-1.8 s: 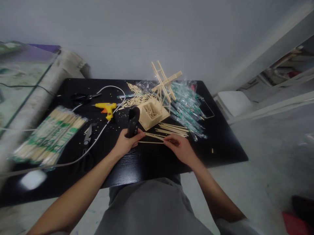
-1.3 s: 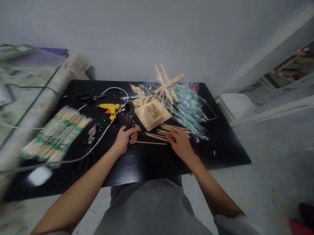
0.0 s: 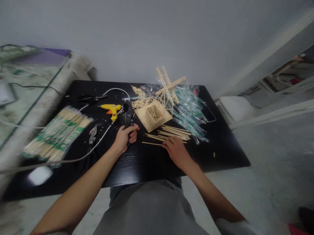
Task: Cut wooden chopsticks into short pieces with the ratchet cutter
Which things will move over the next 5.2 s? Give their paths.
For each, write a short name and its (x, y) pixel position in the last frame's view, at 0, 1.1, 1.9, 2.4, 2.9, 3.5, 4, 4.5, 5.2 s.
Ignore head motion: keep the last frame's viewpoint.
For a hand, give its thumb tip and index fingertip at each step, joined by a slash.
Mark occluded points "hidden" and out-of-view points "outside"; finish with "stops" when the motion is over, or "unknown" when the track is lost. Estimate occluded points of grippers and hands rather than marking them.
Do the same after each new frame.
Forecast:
black ratchet cutter: (128, 116) (128, 116) (131, 116) (132, 120) (140, 92) (151, 98) stops
long wooden chopstick: hidden hidden (170, 145) (156, 108) (155, 91) hidden hidden hidden hidden
left hand: (139, 126)/(138, 129) (140, 127)/(137, 129) (137, 122)/(139, 127) (128, 119)/(140, 129) (138, 100)/(137, 101) (146, 107)/(140, 103) (147, 108)/(141, 105) stops
right hand: (163, 145)/(162, 146) (172, 140)/(170, 141) (175, 142)/(178, 141) (154, 110)/(149, 103) (156, 93)/(152, 91) (165, 93)/(161, 98) (163, 93)/(161, 105) (163, 94)/(161, 107) (162, 93)/(161, 107)

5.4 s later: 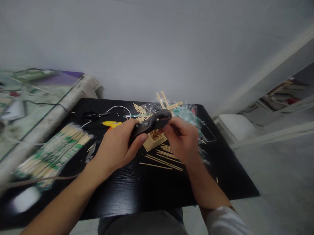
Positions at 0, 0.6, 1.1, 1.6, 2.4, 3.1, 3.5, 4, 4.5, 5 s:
black ratchet cutter: (151, 123) (150, 123) (149, 123) (149, 125) (149, 126) (149, 127) (149, 128) (149, 128) (148, 132) (147, 125)
long wooden chopstick: hidden (158, 121) (158, 120) (158, 122) (157, 123) (157, 124) (157, 125) (157, 125) (158, 130) (156, 122)
left hand: (146, 133)/(141, 129) (145, 132)/(137, 134) (143, 132)/(138, 131) (145, 133)/(139, 130) (145, 134)/(139, 131) (144, 135)/(137, 134) (144, 137)/(138, 134) (145, 135)/(136, 135) (144, 140)/(136, 137) (143, 133)/(135, 129)
right hand: (160, 122)/(159, 133) (160, 122)/(161, 133) (159, 124)/(159, 127) (159, 125)/(160, 135) (159, 126)/(162, 138) (159, 125)/(163, 138) (160, 127)/(162, 140) (159, 126)/(161, 140) (159, 130)/(165, 144) (154, 128)/(157, 128)

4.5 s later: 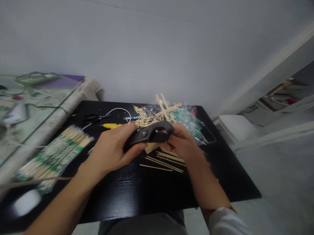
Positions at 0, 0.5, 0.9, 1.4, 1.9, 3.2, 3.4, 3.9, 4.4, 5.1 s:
black ratchet cutter: (148, 133) (147, 127) (148, 129) (148, 130) (147, 131) (147, 129) (142, 121) (133, 127) stops
long wooden chopstick: (158, 131) (155, 124) (156, 126) (156, 127) (156, 128) (156, 127) (156, 127) (155, 122) (157, 122) (159, 119)
left hand: (144, 141)/(136, 139) (142, 135)/(135, 131) (144, 138)/(136, 134) (143, 138)/(133, 140) (143, 139)/(137, 131) (143, 137)/(132, 140) (140, 129)/(131, 137) (133, 116)/(141, 127) (133, 119)/(139, 128) (134, 120)/(138, 130)
right hand: (159, 132)/(165, 145) (153, 130)/(156, 130) (156, 129)/(157, 136) (157, 130)/(157, 137) (155, 132)/(158, 139) (157, 127)/(157, 137) (155, 127)/(151, 135) (155, 124)/(150, 129) (157, 123)/(152, 126) (159, 120)/(153, 114)

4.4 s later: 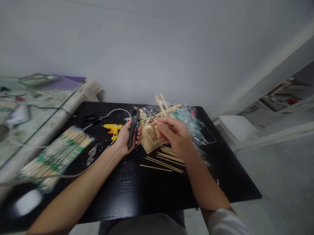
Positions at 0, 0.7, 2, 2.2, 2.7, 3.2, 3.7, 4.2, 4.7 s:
black ratchet cutter: (134, 127) (135, 127) (127, 124) (127, 145) (119, 153) (110, 149) (104, 143) (137, 137) (141, 146)
long wooden chopstick: (156, 122) (159, 119) (149, 150) (149, 159) (150, 164) (140, 168) (128, 166) (144, 162) (148, 162)
short chopstick piece: (156, 168) (156, 168) (156, 168) (156, 168) (156, 168) (156, 168) (154, 171) (148, 173) (148, 169)
left hand: (133, 120)/(139, 129) (135, 120)/(139, 130) (127, 128)/(134, 139) (135, 157)/(131, 162) (131, 164)/(129, 161) (125, 159)/(123, 158) (119, 154)/(115, 154) (142, 146)/(139, 146) (148, 153)/(145, 154)
right hand: (157, 123)/(152, 126) (159, 120)/(153, 114) (165, 126)/(167, 127) (171, 145)/(175, 149) (174, 162)/(176, 166) (155, 182)/(158, 182) (158, 169)/(153, 169) (147, 165)/(146, 165) (145, 165)/(140, 166)

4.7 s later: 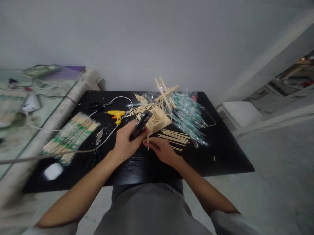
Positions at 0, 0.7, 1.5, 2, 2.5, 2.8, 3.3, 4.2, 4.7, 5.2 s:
black ratchet cutter: (141, 125) (139, 128) (138, 132) (139, 132) (141, 137) (142, 137) (128, 138) (135, 145) (135, 146) (125, 140)
long wooden chopstick: (148, 140) (148, 141) (147, 142) (147, 142) (147, 143) (148, 144) (147, 144) (144, 142) (144, 142) (140, 144)
short chopstick piece: (148, 144) (148, 145) hidden hidden hidden hidden (148, 146) hidden hidden (155, 147)
left hand: (147, 131)/(146, 132) (148, 137)/(146, 136) (148, 140)/(146, 140) (148, 140)/(146, 139) (147, 141)/(147, 140) (148, 143)/(147, 142) (123, 144)/(122, 133) (131, 151)/(126, 146) (116, 151)/(122, 149) (118, 144)/(121, 135)
right hand: (146, 144)/(142, 144) (143, 148)/(145, 148) (144, 151)/(144, 150) (146, 149)/(143, 150) (146, 150)/(143, 150) (145, 147)/(142, 144) (144, 146)/(141, 146) (147, 145)/(142, 146) (148, 146)/(148, 152) (150, 142)/(148, 139)

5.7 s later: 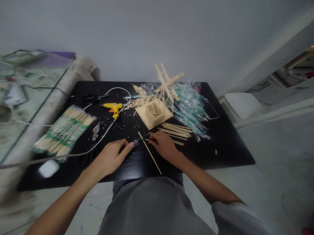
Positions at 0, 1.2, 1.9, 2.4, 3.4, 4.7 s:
black ratchet cutter: (135, 142) (140, 143) (140, 143) (139, 146) (138, 146) (136, 115)
long wooden chopstick: (150, 153) (151, 147) (155, 154) (157, 167) (159, 165) (160, 164)
short chopstick piece: (155, 142) (163, 143) stops
left hand: (134, 143)/(128, 153) (139, 143)/(136, 149) (139, 144)/(135, 153) (141, 145)/(132, 160) (137, 147)/(129, 160) (144, 125)/(141, 127)
right hand: (149, 141)/(150, 141) (149, 141)/(146, 147) (149, 145)/(148, 146) (150, 156)/(147, 142) (152, 153)/(150, 137) (152, 153)/(148, 145)

